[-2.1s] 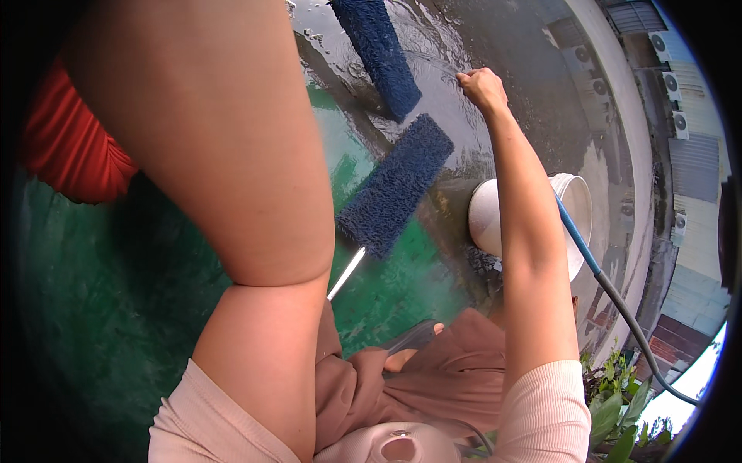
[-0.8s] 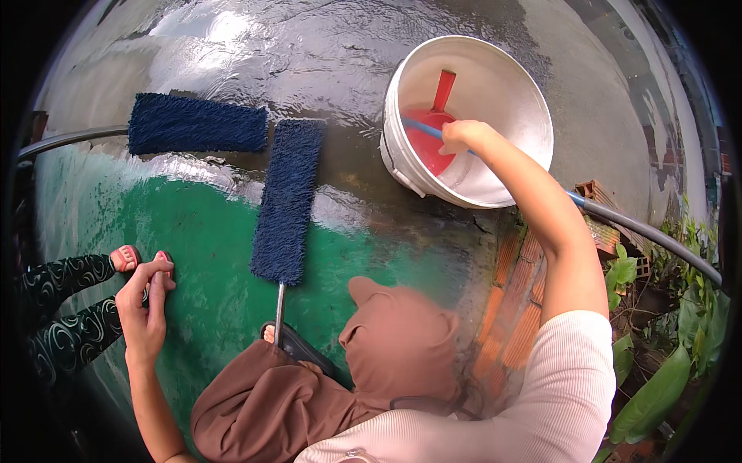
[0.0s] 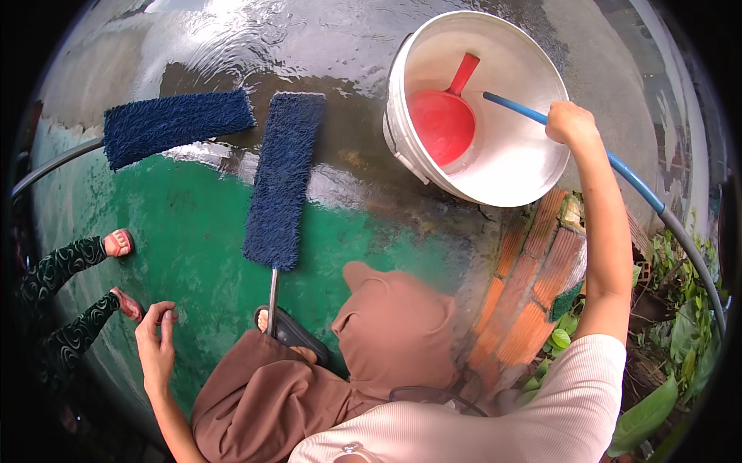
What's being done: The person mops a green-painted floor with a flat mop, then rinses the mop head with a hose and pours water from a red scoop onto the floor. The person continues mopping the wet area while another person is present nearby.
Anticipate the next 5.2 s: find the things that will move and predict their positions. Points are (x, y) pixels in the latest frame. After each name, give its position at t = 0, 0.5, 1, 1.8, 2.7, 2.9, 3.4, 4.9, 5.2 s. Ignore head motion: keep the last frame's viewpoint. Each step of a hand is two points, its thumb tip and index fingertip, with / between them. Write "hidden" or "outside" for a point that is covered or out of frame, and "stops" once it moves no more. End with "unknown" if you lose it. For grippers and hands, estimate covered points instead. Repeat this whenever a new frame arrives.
blue flat mop with metal handle: (282, 186) (282, 186) (286, 185) (311, 148) (320, 119) (318, 116) (275, 124) (301, 120) (305, 119)
gray hose with blue tip: (659, 207) (574, 159) (666, 240) stops
red plastic water scoop: (442, 124) (442, 124) (436, 121) (404, 220) (152, 281) (154, 242) (427, 135) (446, 197) (202, 333)
left hand: (167, 312)/(170, 307) (175, 326)/(175, 321) (241, 355)/(240, 353) (279, 229)/(272, 225) (284, 197)/(283, 204) (278, 188)/(275, 198) (258, 188)/(249, 202) (255, 178)/(280, 191) (261, 180)/(279, 190)
right hand: (553, 124)/(551, 121) (460, 109)/(459, 100) (449, 97)/(454, 99) (622, 173)/(604, 193) (292, 153)/(304, 145) (285, 86)/(298, 71) (517, 66)/(522, 61) (617, 166)/(600, 159) (396, 223)/(400, 226)

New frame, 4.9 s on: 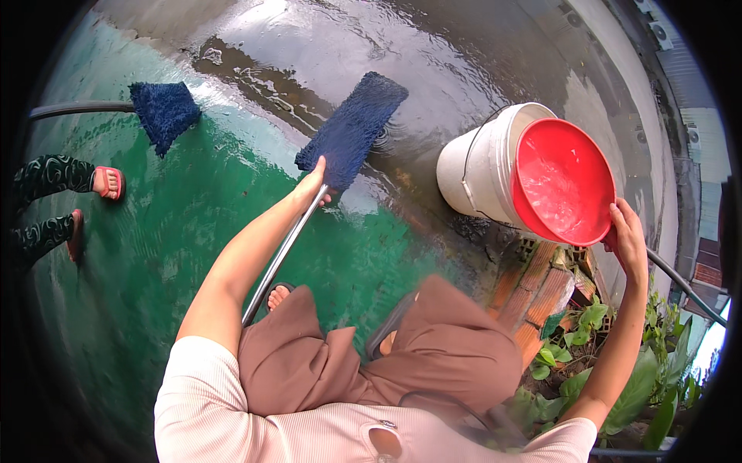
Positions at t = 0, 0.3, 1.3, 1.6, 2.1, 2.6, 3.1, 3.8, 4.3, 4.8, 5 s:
blue flat mop with metal handle: (349, 134) (347, 135) (331, 144) (337, 145) (342, 141) (345, 143) (341, 141) (355, 118) (354, 110) (357, 115) (348, 124)
red plastic water scoop: (563, 183) (432, 220) (528, 113) (525, 157) (497, 170) (511, 187) (507, 164) (482, 146) (412, 117) (444, 61) (425, 95)
left hand: (324, 159)/(334, 182) (324, 164)/(330, 181) (317, 177)/(299, 189) (316, 184)/(298, 200) (317, 184)/(297, 200) (324, 187)/(303, 200) (317, 185)/(293, 192) (341, 150)/(323, 160) (347, 135)/(334, 148) (345, 149)/(326, 163) (331, 164)/(310, 178)
right hand: (610, 203)/(600, 202) (493, 212)/(485, 219) (558, 160)/(552, 177) (551, 175)/(559, 148) (506, 192)/(495, 164) (511, 208)/(504, 182) (539, 179)/(533, 157) (533, 176)/(526, 154) (441, 126)/(460, 108) (463, 110)/(488, 86) (425, 145)/(439, 146)

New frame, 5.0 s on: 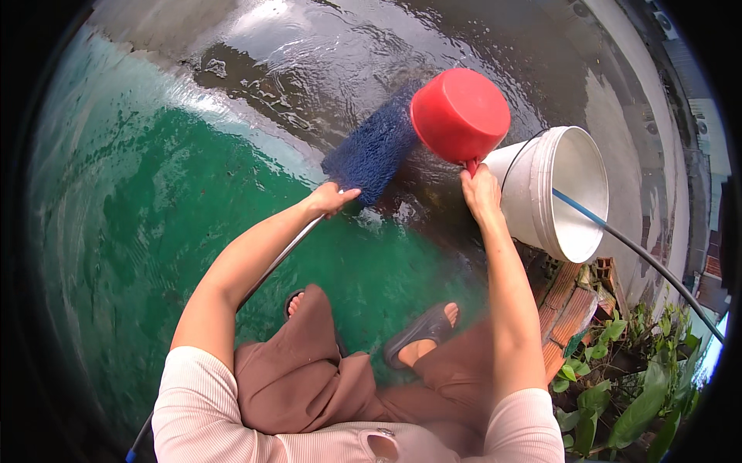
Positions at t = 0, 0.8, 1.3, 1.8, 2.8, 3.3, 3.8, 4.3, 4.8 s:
blue flat mop with metal handle: (376, 146) (385, 129) (348, 163) (328, 169) (359, 158) (359, 154) (360, 145) (353, 154) (357, 152)
red plastic water scoop: (460, 116) (334, 170) (385, 122) (377, 151) (387, 104) (420, 96) (446, 123) (422, 109) (427, 106)
left hand: (360, 190)/(338, 206) (265, 246)/(250, 251) (269, 250)/(254, 255) (268, 244)/(254, 254) (274, 250)/(257, 257) (272, 251)/(256, 258) (270, 247)/(255, 256) (272, 249)/(256, 258) (275, 252)/(260, 260)
right hand: (461, 172)/(474, 171) (385, 189)/(397, 178) (409, 162)/(422, 155) (407, 185)/(420, 178) (413, 140)/(421, 139) (425, 134)/(436, 135) (449, 167)/(460, 167) (438, 150)/(443, 151) (440, 144)/(445, 148)

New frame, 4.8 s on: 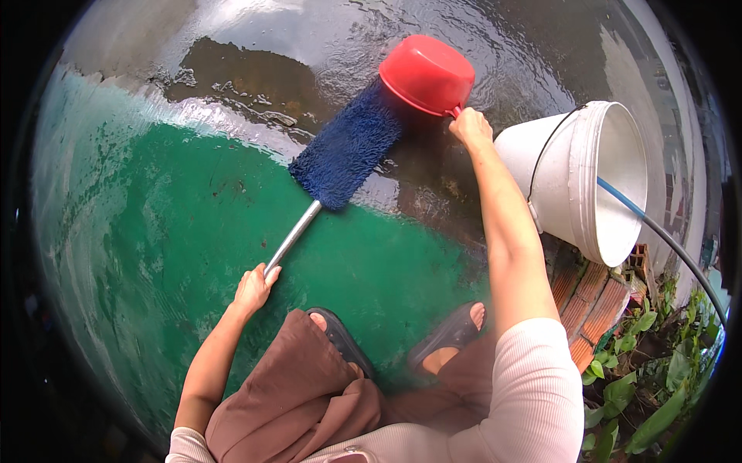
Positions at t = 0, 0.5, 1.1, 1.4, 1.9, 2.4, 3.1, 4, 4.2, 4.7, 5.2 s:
blue flat mop with metal handle: (352, 141) (356, 123) (342, 123) (359, 125) (369, 122) (375, 120) (346, 145) (388, 107) (340, 167) (373, 121) (380, 117)
red plastic water scoop: (427, 76) (652, 75) (556, 171) (572, 180) (598, 166) (662, 206) (392, 164) (329, 167) (371, 119) (307, 185) (313, 164)
left hand: (277, 269)/(264, 278) (265, 262)/(253, 263) (257, 265)/(244, 267) (272, 265)/(259, 267) (285, 258)/(274, 257) (290, 254)/(277, 251) (280, 264)/(269, 263) (279, 272)/(266, 273) stops
right hand: (448, 120)/(454, 124) (664, 146)/(663, 149) (566, 202)/(574, 203) (568, 206)/(575, 209) (623, 197)/(618, 210) (700, 278)/(676, 290) (432, 179)/(448, 199) (382, 216)/(392, 199) (415, 163)/(427, 151) (384, 187)/(391, 168) (386, 166)/(398, 152)

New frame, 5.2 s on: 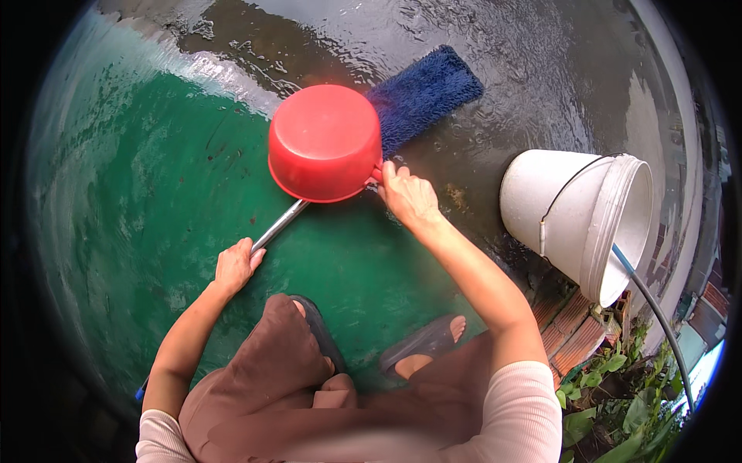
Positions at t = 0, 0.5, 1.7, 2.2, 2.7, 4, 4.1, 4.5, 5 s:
blue flat mop with metal handle: (403, 110) (396, 113) (375, 118) (392, 108) (392, 108) (392, 108) (392, 108) (371, 116) (374, 123)
red plastic water scoop: (326, 144) (313, 152) (490, 104) (676, 217) (572, 205) (624, 249) (603, 242) (420, 183) (429, 135)
left hand: (262, 252)/(248, 251) (262, 250)/(247, 248) (262, 246)/(246, 247) (558, 171)/(542, 143) (583, 214)/(599, 165) (467, 135)/(470, 141) (459, 134)/(463, 139) (339, 157)/(309, 155) (349, 179)/(318, 161)
right hand: (401, 164)/(417, 153) (378, 185)/(389, 169) (489, 154)/(504, 154) (660, 288)/(656, 281) (574, 239)/(581, 233) (638, 327)/(618, 332) (622, 320)/(604, 326) (463, 233)/(470, 254) (447, 184)/(466, 191)

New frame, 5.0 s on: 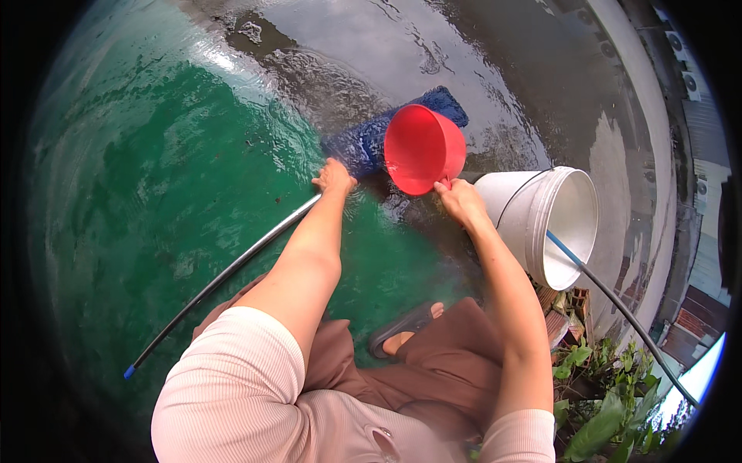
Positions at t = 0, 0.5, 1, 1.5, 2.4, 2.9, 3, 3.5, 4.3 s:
blue flat mop with metal handle: (376, 141) (347, 136) (392, 143) (392, 144) (398, 144) (403, 144) (399, 129) (398, 131) (411, 97)
red plastic water scoop: (424, 149) (396, 149) (610, 164) (529, 224) (543, 210) (604, 210) (612, 199) (494, 85) (545, 50)
left hand: (354, 183)/(329, 166) (345, 149)/(327, 163) (363, 180)/(334, 168) (358, 192)/(335, 183) (365, 194)/(341, 182) (382, 184)/(351, 165) (376, 159)/(344, 135) (404, 97)/(402, 63) (430, 67)/(425, 43)
right hand: (436, 184)/(447, 192) (413, 192)/(428, 189) (603, 234)/(610, 231) (537, 245)/(540, 245) (549, 236)/(544, 246) (616, 252)/(600, 257) (629, 249)/(612, 254) (552, 135)/(549, 156) (553, 95)/(553, 102)

